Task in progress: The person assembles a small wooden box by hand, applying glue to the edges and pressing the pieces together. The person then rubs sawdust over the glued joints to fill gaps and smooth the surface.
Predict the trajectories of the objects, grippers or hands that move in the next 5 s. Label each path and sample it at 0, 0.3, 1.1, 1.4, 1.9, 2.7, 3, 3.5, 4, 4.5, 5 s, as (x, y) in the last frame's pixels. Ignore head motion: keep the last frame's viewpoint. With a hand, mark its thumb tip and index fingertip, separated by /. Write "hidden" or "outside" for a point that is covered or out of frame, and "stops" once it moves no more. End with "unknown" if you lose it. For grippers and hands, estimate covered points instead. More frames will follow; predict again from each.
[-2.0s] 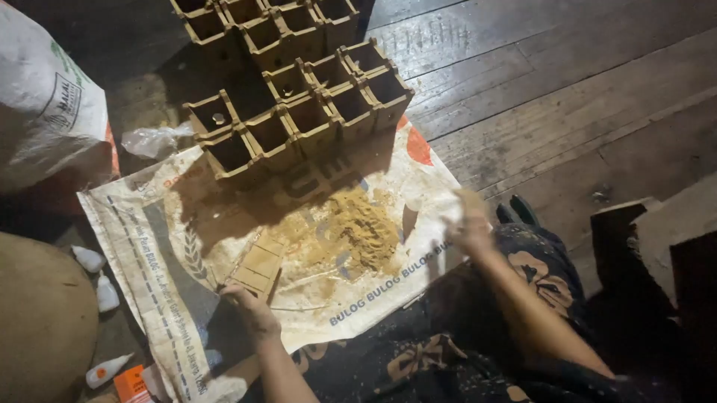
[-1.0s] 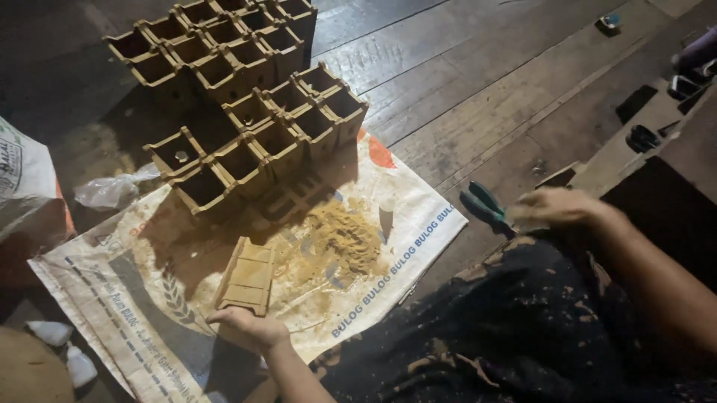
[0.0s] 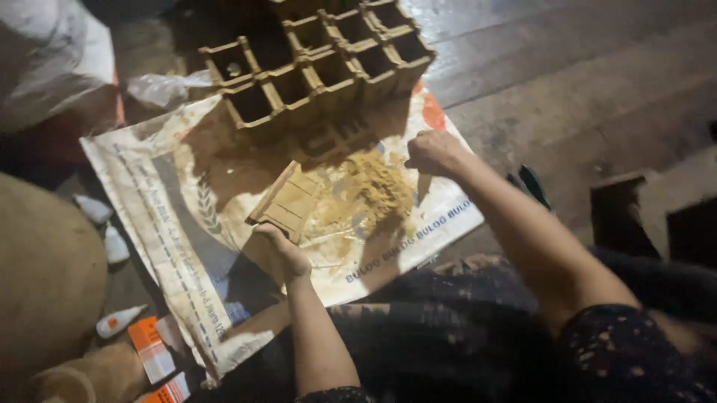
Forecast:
small wooden box: (288, 201) (325, 185) (303, 185) (313, 189) (335, 202) (334, 201) (334, 203) (336, 190) (335, 194) (332, 189) (329, 188)
left hand: (253, 214)/(268, 203) (280, 205)/(297, 197) (326, 212)/(303, 210) (305, 181)/(298, 195) (318, 203)/(322, 233) (322, 216)/(323, 227) (319, 213)/(321, 224) (318, 198)/(311, 186) (294, 208)/(310, 198) (313, 201)/(318, 223) (316, 192)/(324, 212)
right hand: (405, 166)/(412, 158) (361, 208)/(359, 183) (386, 192)/(390, 180) (383, 198)/(387, 197) (366, 197)/(369, 189) (373, 204)/(376, 186) (375, 195)/(379, 183) (377, 194)/(378, 180) (369, 194)/(371, 197) (355, 213)/(354, 198) (382, 197)/(387, 195)

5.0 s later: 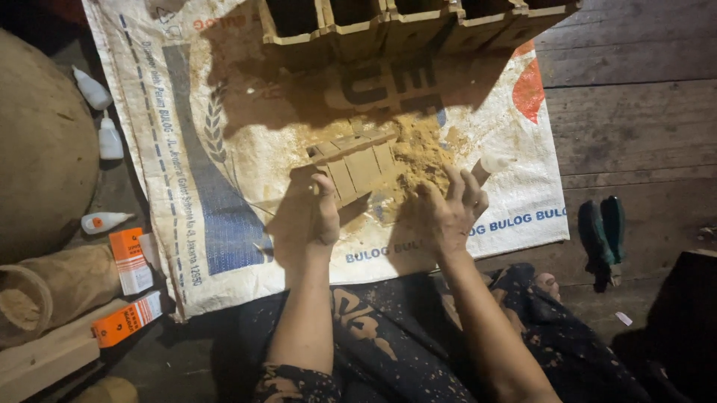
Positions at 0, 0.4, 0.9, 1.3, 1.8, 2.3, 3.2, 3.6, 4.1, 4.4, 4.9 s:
small wooden box: (354, 166) (369, 171) (364, 166) (368, 165) (366, 165) (378, 172) (371, 168) (366, 168) stops
left hand: (335, 171)/(340, 189) (333, 167)/(336, 170) (330, 182)/(331, 187) (337, 189)/(341, 203) (330, 175)/(348, 187) (344, 194)/(348, 208) (326, 193)/(342, 216) (315, 183)/(333, 202) (303, 187)/(326, 198) (319, 188)/(337, 199) (327, 187)/(339, 209)
right hand: (417, 186)/(424, 186) (392, 185)/(402, 192) (372, 211)/(379, 189) (365, 219)/(369, 193) (429, 189)/(431, 189) (357, 211)/(364, 198) (351, 232)/(348, 209) (382, 224)/(380, 201) (392, 203)/(394, 191) (385, 202)/(397, 181) (390, 202)/(409, 172)

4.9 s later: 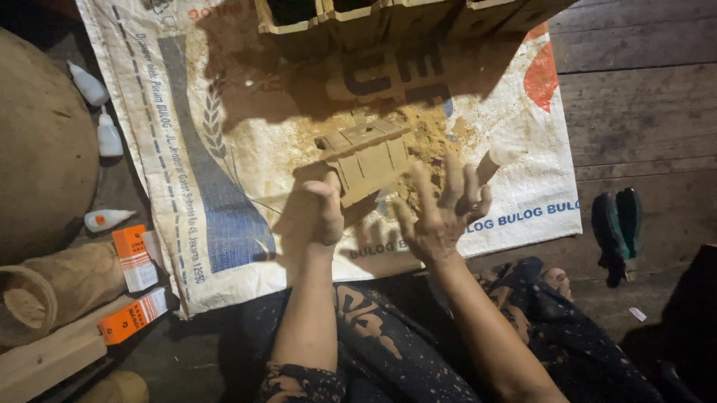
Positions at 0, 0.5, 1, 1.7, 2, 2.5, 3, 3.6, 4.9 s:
small wooden box: (365, 158) (371, 159) (375, 160) (366, 159) (369, 161) (377, 165) (380, 166) (365, 164) (381, 168)
left hand: (329, 179)/(342, 201) (332, 188)/(348, 200) (350, 189)/(349, 202) (319, 174)/(335, 198) (309, 188)/(343, 196) (335, 189)/(338, 208) (337, 188)/(345, 203) (326, 180)/(339, 197) (336, 193)/(347, 201)
right hand: (394, 195)/(414, 163) (362, 224)/(359, 199) (356, 224)/(354, 191) (435, 177)/(437, 178) (434, 181)/(436, 186) (412, 184)/(427, 176) (424, 189)/(437, 171) (426, 184)/(430, 183) (403, 199)/(422, 171)

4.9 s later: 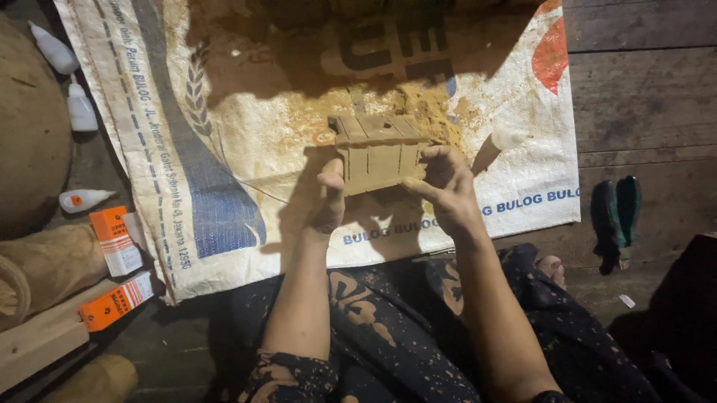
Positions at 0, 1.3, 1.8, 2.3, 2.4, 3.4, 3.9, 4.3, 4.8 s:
small wooden box: (379, 151) (364, 147) (363, 144) (365, 141) stops
left hand: (331, 177)/(342, 185) (304, 172)/(354, 170) (316, 165)/(332, 180) (316, 170)/(334, 183) (316, 172)/(334, 184) (290, 198)/(309, 204) (290, 194)/(309, 198) stops
right hand: (402, 186)/(424, 156) (388, 178)/(388, 161) (396, 180)/(401, 174) (420, 159)/(423, 169) (388, 163)/(394, 172) (347, 202)/(347, 188) (354, 201)/(355, 181) (361, 200)/(366, 188) (422, 174)/(424, 174)

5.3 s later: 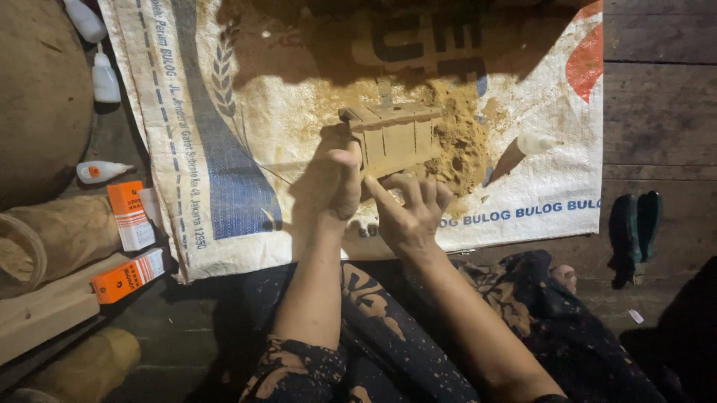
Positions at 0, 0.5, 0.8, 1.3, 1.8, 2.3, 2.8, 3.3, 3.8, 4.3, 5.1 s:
small white glue bottle: (534, 142) (534, 142) (534, 142) (534, 142) (532, 142) (455, 162) (390, 188) (382, 194) (378, 196) stops
left hand: (304, 190)/(326, 190) (308, 187)/(330, 187) (308, 187)/(332, 186) (329, 176)/(353, 176) (317, 169)/(344, 167) (308, 180)/(336, 174) (304, 183)/(333, 174) (300, 185)/(331, 174) (300, 185)/(331, 174) (297, 184)/(331, 170) (331, 141)/(377, 126)
right hand: (383, 183)/(369, 184) (394, 180)/(371, 169) (391, 182)/(364, 174) (458, 179)/(453, 168) (518, 149)/(551, 129) (439, 165)/(455, 152) (393, 193)/(394, 182) (391, 198)/(390, 190) (385, 198)/(383, 190) stops

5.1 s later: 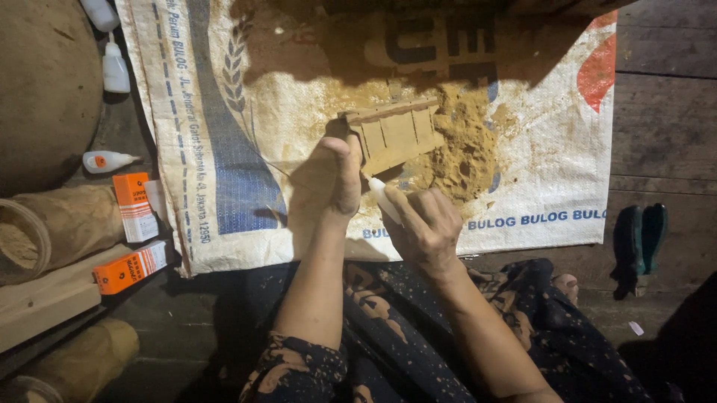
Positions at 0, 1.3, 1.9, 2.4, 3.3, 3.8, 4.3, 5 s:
small wooden box: (392, 134) (391, 134) (387, 134) (387, 138) (383, 138) (383, 141) (386, 142) (360, 117)
small white glue bottle: (383, 196) (403, 188) (413, 183) (422, 180) (439, 178) (448, 175) (454, 172) (556, 170)
left hand: (344, 138)/(388, 126) (326, 176)/(353, 174) (307, 185)/(336, 183) (302, 186)/(332, 183) (298, 182)/(328, 180) (333, 156)/(361, 159) (329, 148)/(357, 154) (337, 161)/(349, 166)
right hand: (389, 199)/(389, 194) (406, 190)/(408, 186) (413, 185)/(418, 181) (422, 183)/(425, 175) (432, 179)/(439, 172) (441, 180)/(450, 173) (448, 176)/(458, 167) (537, 167)/(552, 165)

